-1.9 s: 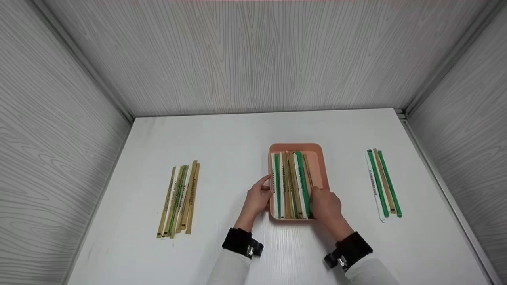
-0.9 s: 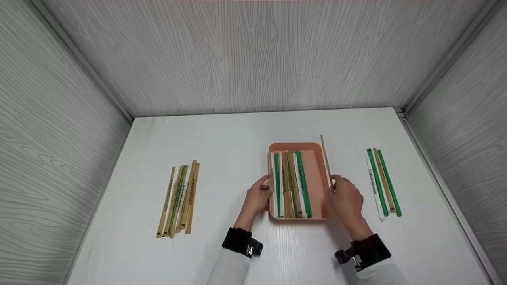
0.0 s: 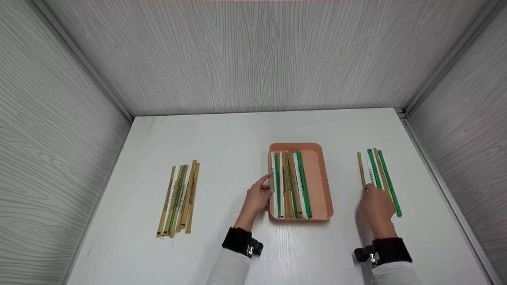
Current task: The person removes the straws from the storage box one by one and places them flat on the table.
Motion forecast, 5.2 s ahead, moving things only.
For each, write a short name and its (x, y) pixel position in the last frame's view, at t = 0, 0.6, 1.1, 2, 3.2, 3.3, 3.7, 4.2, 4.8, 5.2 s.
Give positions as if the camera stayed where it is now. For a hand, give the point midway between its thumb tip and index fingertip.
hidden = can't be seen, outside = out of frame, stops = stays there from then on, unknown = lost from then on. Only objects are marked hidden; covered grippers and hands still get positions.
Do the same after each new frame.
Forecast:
brown paper-wrapped straw: hidden hidden hidden hidden (294, 183) (291, 183) (293, 182) (288, 181) (286, 173) (260, 169)
left hand: (268, 177) (268, 177) (268, 177) (267, 177) (296, 197) (294, 199) (288, 199) (288, 193) (283, 186) (257, 179)
right hand: (362, 186) (367, 188) (338, 183) (323, 175) stops

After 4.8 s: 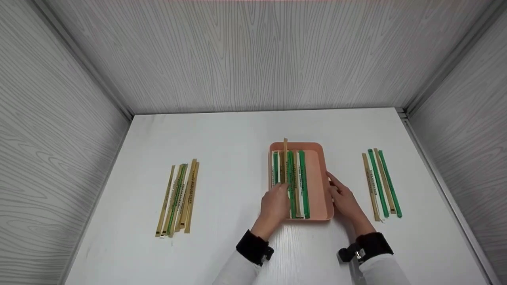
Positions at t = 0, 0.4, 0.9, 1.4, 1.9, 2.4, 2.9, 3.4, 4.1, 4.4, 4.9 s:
brown paper-wrapped straw: (286, 173) (261, 169) (219, 182) (197, 196) stops
left hand: (283, 186) (257, 179) (212, 189) (189, 199) (180, 203) (183, 201) (231, 190) (283, 190) stops

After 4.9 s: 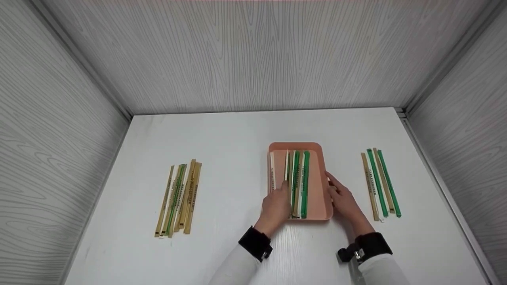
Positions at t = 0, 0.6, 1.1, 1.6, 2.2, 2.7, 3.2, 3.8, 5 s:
white paper-wrapped straw: (286, 180) (284, 172) (243, 174) (214, 189) (197, 198) stops
left hand: (282, 188) (277, 181) (239, 183) (207, 195) (190, 201) (197, 197) (264, 185) (285, 189) (284, 188)

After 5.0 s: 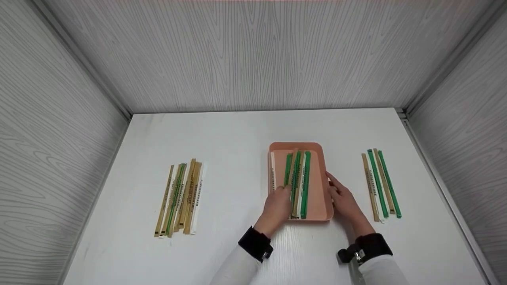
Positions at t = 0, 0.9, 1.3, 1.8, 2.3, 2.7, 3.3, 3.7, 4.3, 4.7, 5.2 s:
brown paper-wrapped straw: (291, 183) (253, 173) (231, 181) (210, 190) (198, 198) stops
white paper-wrapped straw: (274, 184) (274, 184) (274, 184) (274, 184) (274, 184) (274, 184) (274, 184) (274, 185) (282, 184) (285, 184) (287, 184)
left hand: (285, 188) (249, 184) (228, 189) (205, 197) (187, 203) (197, 200) (276, 189) (287, 188) (285, 191) stops

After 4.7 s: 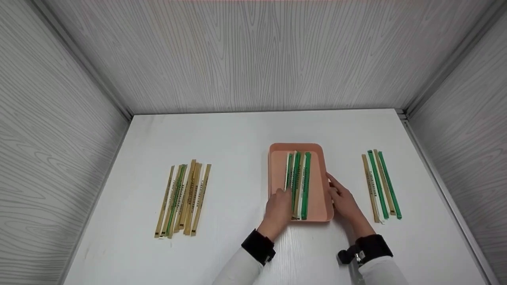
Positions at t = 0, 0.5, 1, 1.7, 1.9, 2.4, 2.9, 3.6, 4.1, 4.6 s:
white paper-wrapped straw: (285, 185) (287, 185) (287, 180) (244, 180) (229, 185) (207, 192) (197, 197) stops
left hand: (284, 195) (284, 196) (282, 189) (238, 184) (224, 187) (203, 193) (188, 199) (212, 191) (272, 185) (284, 186)

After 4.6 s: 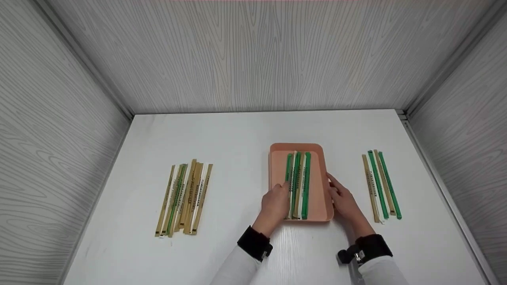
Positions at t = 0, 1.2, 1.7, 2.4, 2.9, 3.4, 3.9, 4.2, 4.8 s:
green paper-wrapped straw: (287, 185) (288, 185) (289, 185) (289, 185) (286, 182) (243, 177) (212, 183) (199, 191) (196, 197)
left hand: (284, 186) (284, 195) (283, 191) (285, 192) (281, 187) (239, 185) (207, 189) (195, 195) (192, 201)

